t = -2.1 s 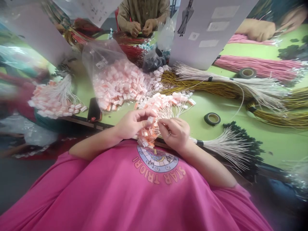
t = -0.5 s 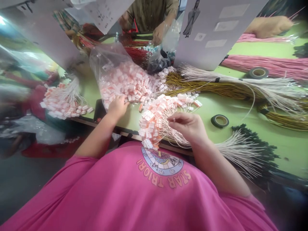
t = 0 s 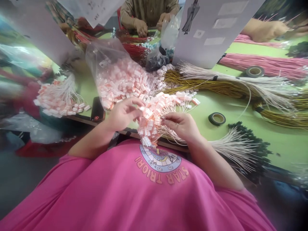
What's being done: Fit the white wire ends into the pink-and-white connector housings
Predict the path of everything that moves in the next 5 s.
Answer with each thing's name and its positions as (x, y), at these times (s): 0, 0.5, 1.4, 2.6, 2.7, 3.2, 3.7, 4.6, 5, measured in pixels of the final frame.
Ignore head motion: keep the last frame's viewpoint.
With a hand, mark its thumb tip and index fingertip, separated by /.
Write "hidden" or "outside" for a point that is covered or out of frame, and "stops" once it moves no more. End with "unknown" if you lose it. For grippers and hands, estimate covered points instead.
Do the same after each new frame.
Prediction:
pink-and-white connector housing: (143, 110) (152, 120) (157, 121) hidden hidden hidden hidden hidden hidden
pink-and-white connector housing: hidden hidden hidden hidden (129, 95) (154, 118) (159, 119) hidden hidden
left hand: (143, 111)/(142, 108) (154, 123)/(155, 116) (158, 125)/(160, 120) (129, 96)/(131, 97) (133, 98)/(134, 97) (154, 120)/(159, 116) (156, 120)/(161, 117) (158, 122)/(163, 120) (155, 123)/(159, 124)
right hand: (163, 121)/(162, 121) (165, 123)/(162, 126) (165, 124)/(160, 128) (164, 121)/(164, 123) (164, 121)/(164, 124) (166, 122)/(165, 127) (166, 123)/(166, 128) (163, 123)/(161, 127) (162, 126)/(160, 127)

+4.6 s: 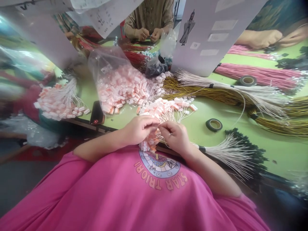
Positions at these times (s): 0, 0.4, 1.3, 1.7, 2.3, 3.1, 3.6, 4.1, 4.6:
pink-and-white connector housing: hidden hidden (143, 118) (153, 123) (156, 127) hidden hidden hidden hidden
left hand: (156, 127)/(161, 125) (154, 128)/(157, 129) (145, 119)/(146, 116) (154, 126)/(156, 120) (156, 129)/(160, 126) (138, 110)/(140, 111) (152, 129)/(155, 126) (155, 126)/(158, 124) (156, 129)/(160, 128)

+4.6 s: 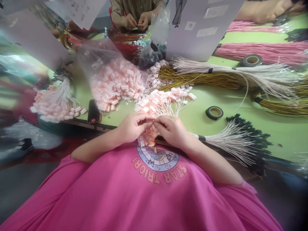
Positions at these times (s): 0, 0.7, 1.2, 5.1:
white wire bundle with pink-and-white connectors: (174, 119) (172, 120) (175, 123) (55, 96)
left hand: (151, 123)/(155, 121) (149, 125)/(152, 124) (143, 123)/(145, 115) (186, 147)/(204, 96)
right hand: (156, 124)/(156, 129) (154, 125)/(154, 130) (197, 141)/(198, 138) unknown

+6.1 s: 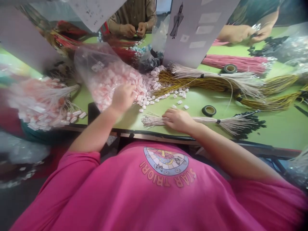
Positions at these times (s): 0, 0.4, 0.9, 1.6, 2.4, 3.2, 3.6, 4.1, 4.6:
left hand: (139, 95)/(139, 93) (128, 95)/(132, 90) (129, 96)/(133, 90) (145, 104)/(145, 104) (161, 131)/(164, 128) (157, 108)/(157, 104) (159, 109)/(158, 107) (160, 112)/(160, 111) (159, 113)/(162, 110)
right hand: (165, 120)/(163, 119) (158, 123)/(158, 125) (155, 127)/(156, 127) unknown

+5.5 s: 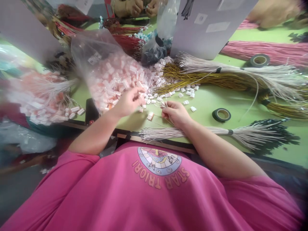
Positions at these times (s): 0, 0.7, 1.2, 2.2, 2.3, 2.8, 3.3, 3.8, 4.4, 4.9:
pink-and-white connector housing: (142, 95) (153, 107) (153, 107) (152, 106) (152, 106) (152, 106) (155, 108) (151, 107) hidden hidden
left hand: (143, 99)/(145, 96) (157, 109)/(156, 105) (158, 110)/(156, 107) (157, 109)/(155, 106) (156, 109)/(155, 106) (157, 109)/(155, 106) (159, 110)/(158, 108) (133, 94)/(133, 92) (159, 107)/(159, 103) (161, 109)/(160, 105)

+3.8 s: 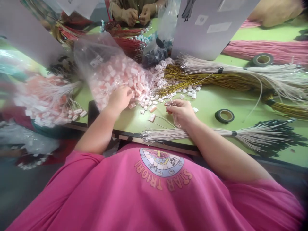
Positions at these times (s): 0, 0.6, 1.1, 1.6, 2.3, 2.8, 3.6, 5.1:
left hand: (134, 97)/(135, 95) (161, 109)/(161, 105) (163, 111)/(162, 107) (161, 113)/(162, 109) (159, 111)/(162, 108) (160, 113)/(163, 110) (154, 114)/(158, 110) (161, 112)/(162, 109)
right hand: (167, 109)/(167, 107) (165, 110)/(169, 113) (165, 111)/(169, 112) (163, 111)/(165, 112) (163, 111)/(164, 114) (161, 111)/(162, 113) (165, 112)/(167, 111) (165, 111)/(165, 114)

